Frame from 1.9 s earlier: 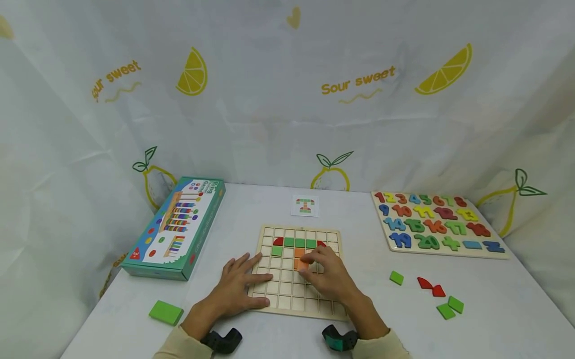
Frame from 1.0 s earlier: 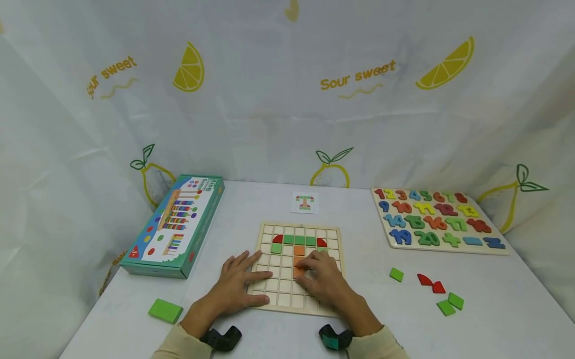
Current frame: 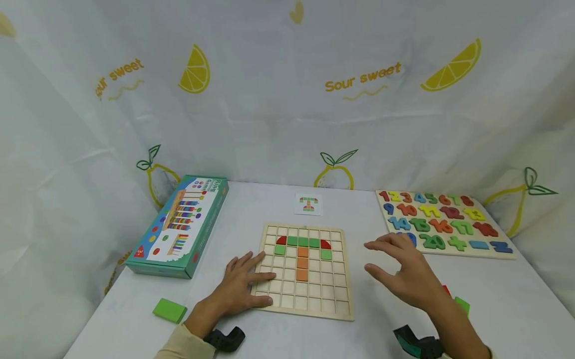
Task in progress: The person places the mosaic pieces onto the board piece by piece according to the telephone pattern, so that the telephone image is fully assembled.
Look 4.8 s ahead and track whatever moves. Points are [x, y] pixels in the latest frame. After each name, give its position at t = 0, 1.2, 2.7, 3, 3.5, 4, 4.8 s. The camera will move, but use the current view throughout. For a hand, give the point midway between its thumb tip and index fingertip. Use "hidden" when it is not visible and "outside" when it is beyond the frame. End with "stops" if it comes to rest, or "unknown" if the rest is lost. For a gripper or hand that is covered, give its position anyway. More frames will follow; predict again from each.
red quarter-circle tile: [429, 284] [429, 284] [419, 263] [397, 260] [361, 261] [326, 264] [315, 274]
right hand: [372, 259] [434, 279] [420, 266] [400, 263] [362, 263] [328, 266] [317, 276]

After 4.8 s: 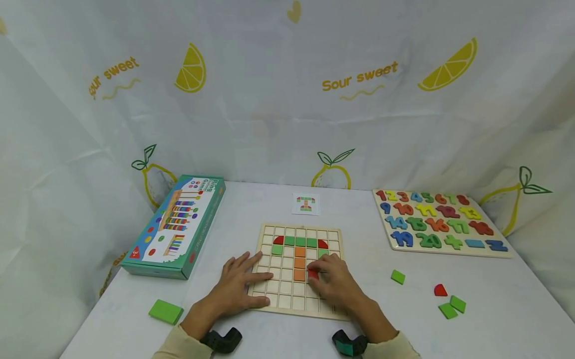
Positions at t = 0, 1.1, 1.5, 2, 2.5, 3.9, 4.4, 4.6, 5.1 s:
red quarter-circle tile: [439, 290] [439, 290] [439, 290] [439, 290] [439, 290] [422, 262] [383, 254] [366, 252] [332, 251]
right hand: [315, 276] [344, 262] [389, 259] [436, 267] [445, 280] [429, 266] [390, 256] [374, 254] [339, 253]

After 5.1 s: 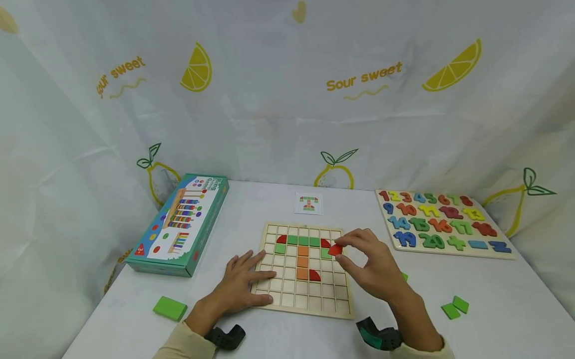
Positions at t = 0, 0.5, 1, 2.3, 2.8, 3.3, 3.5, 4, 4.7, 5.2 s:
red quarter-circle tile: [335, 250] [305, 256] [292, 268] [290, 273] stops
green square tile: [460, 304] [460, 304] [460, 304] [460, 304] [460, 304] [460, 304] [460, 304] [460, 304] [459, 297] [464, 290]
right hand: [342, 252] [310, 259] [299, 270] [339, 255] [394, 262] [441, 271] [455, 276] [465, 292] [463, 301] [470, 293]

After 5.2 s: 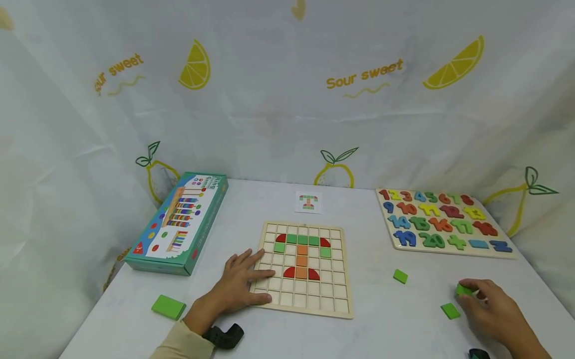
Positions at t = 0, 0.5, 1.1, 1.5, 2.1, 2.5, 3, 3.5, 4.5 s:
green square tile: [464, 290] [458, 274] [408, 259] [363, 261] [324, 273] [317, 283] [314, 286] stops
right hand: [470, 293] [463, 278] [413, 263] [368, 265] [328, 277] [320, 286] [318, 292] [320, 287] [425, 273]

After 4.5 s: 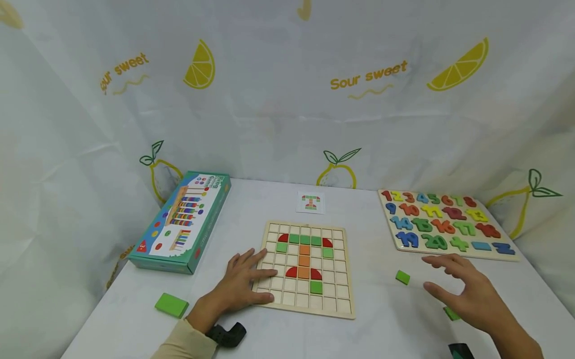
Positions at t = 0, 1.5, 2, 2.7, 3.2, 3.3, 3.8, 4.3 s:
green square tile: [451, 313] [438, 299] [429, 281] [363, 265] [325, 266] [320, 267] [305, 278] [303, 285]
right hand: [428, 275] [444, 304] [432, 285] [369, 269] [329, 271] [323, 272] [310, 282] [306, 288]

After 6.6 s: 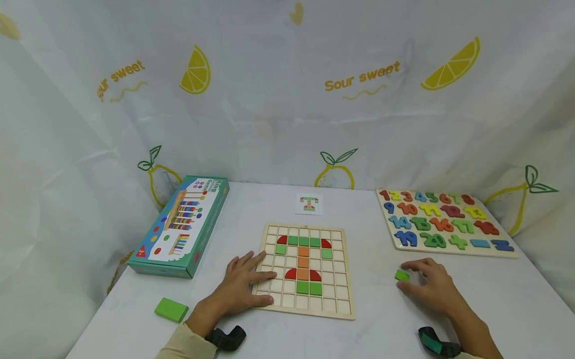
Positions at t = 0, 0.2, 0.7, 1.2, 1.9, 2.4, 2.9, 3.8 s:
green square tile: [402, 275] [402, 275] [404, 268] [392, 258] [329, 263] [301, 271] [291, 280] hidden
right hand: [407, 278] [408, 279] [408, 273] [397, 263] [332, 268] [302, 276] [294, 283] unknown

